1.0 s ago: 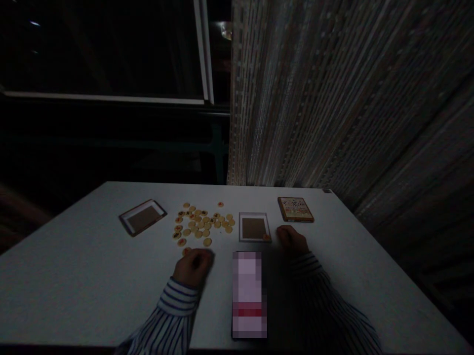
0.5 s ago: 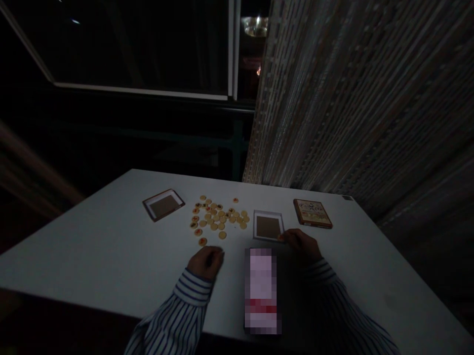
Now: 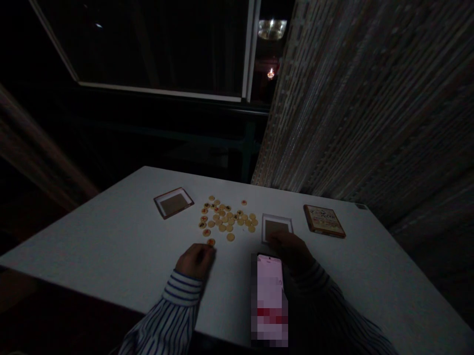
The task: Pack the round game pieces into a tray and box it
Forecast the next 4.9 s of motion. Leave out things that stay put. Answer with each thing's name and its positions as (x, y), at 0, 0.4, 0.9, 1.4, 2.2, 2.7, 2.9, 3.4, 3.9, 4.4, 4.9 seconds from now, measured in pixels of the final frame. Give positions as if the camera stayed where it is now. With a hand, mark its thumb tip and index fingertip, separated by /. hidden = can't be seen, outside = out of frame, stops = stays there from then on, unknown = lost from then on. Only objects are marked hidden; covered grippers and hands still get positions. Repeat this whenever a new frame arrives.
round wooden game piece with red character: (210, 243) (210, 243) (210, 243) (211, 242) (213, 239) (221, 238) (224, 237) (235, 236) (246, 235) (257, 237) hidden
left hand: (211, 249)/(210, 250) (208, 245)/(208, 243) (211, 245)/(208, 241) (212, 246)/(210, 241) (214, 243)/(211, 232) (221, 241)/(219, 234) (223, 242)/(222, 233) (234, 241)/(234, 231) (244, 240)/(244, 231) (255, 241)/(256, 232) (265, 242)/(265, 234)
right hand: (270, 237)/(268, 241) (254, 237)/(254, 243) (242, 240)/(240, 237) (241, 241)/(239, 238) (243, 241)/(241, 237) (246, 240)/(244, 236) (248, 240)/(246, 236) (253, 240)/(251, 237) (260, 237)/(257, 241) (268, 238)/(264, 240) (271, 238)/(268, 237)

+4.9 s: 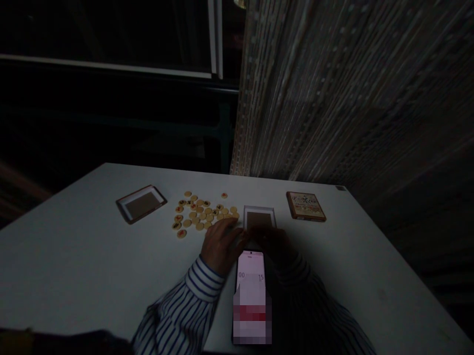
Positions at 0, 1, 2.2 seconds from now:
left hand: (244, 239)/(244, 230) (254, 228)/(258, 226) (244, 226)/(245, 222)
right hand: (251, 233)/(247, 232) (258, 228)/(256, 227) (264, 229)/(261, 226)

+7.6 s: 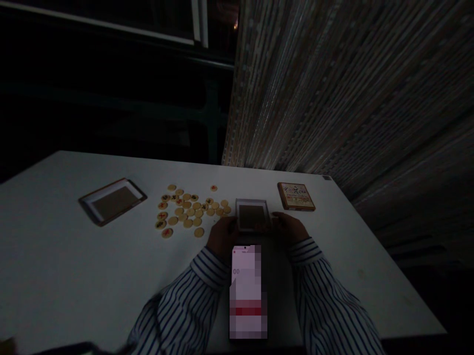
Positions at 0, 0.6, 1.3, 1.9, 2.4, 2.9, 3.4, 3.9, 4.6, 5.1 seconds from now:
left hand: (236, 225)/(238, 218) (236, 225)/(238, 218) (236, 226)/(237, 219) (235, 226)/(238, 219) (236, 225)/(238, 219) (236, 223)/(238, 217) (202, 222)/(202, 215) (200, 235)/(198, 227) (201, 236)/(202, 230) (199, 233)/(201, 227)

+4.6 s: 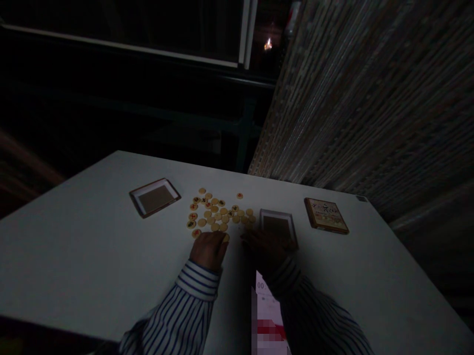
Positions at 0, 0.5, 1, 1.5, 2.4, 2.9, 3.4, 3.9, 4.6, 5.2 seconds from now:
round wooden game piece with black character: (226, 239) (227, 234) (225, 233) (223, 231) (227, 239) (215, 246) (215, 245) hidden hidden hidden
right hand: (245, 243)/(240, 239) (241, 229)/(237, 226) (240, 230)/(236, 227) (229, 238)/(226, 228) (229, 239)/(229, 238) (219, 248)/(220, 246) (245, 227)/(246, 226) (250, 226)/(251, 225) (250, 226)/(249, 226) (243, 224)/(242, 227)

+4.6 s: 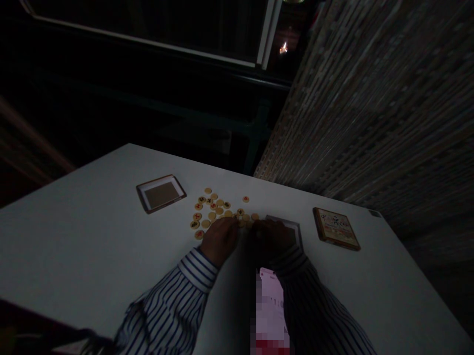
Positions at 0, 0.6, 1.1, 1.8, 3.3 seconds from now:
round wooden game piece with red character: hidden hidden hidden (249, 228) (254, 239)
left hand: (236, 228)/(240, 223) (245, 236)/(246, 226) (245, 236)/(247, 227) (246, 236)/(248, 229) (255, 244)/(256, 232)
right hand: (255, 232)/(254, 232) (248, 230)/(247, 233) (250, 229)/(246, 231) (255, 229)/(253, 230) (284, 231)/(280, 226)

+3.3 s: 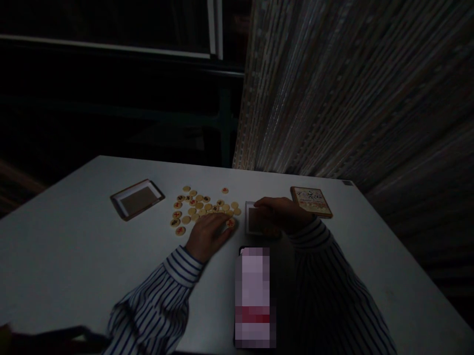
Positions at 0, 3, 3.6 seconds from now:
left hand: (231, 229)/(231, 218) (247, 216)/(251, 217) (244, 221)/(246, 217)
right hand: (257, 211)/(254, 208) (252, 220)/(252, 219) (261, 221)/(260, 216)

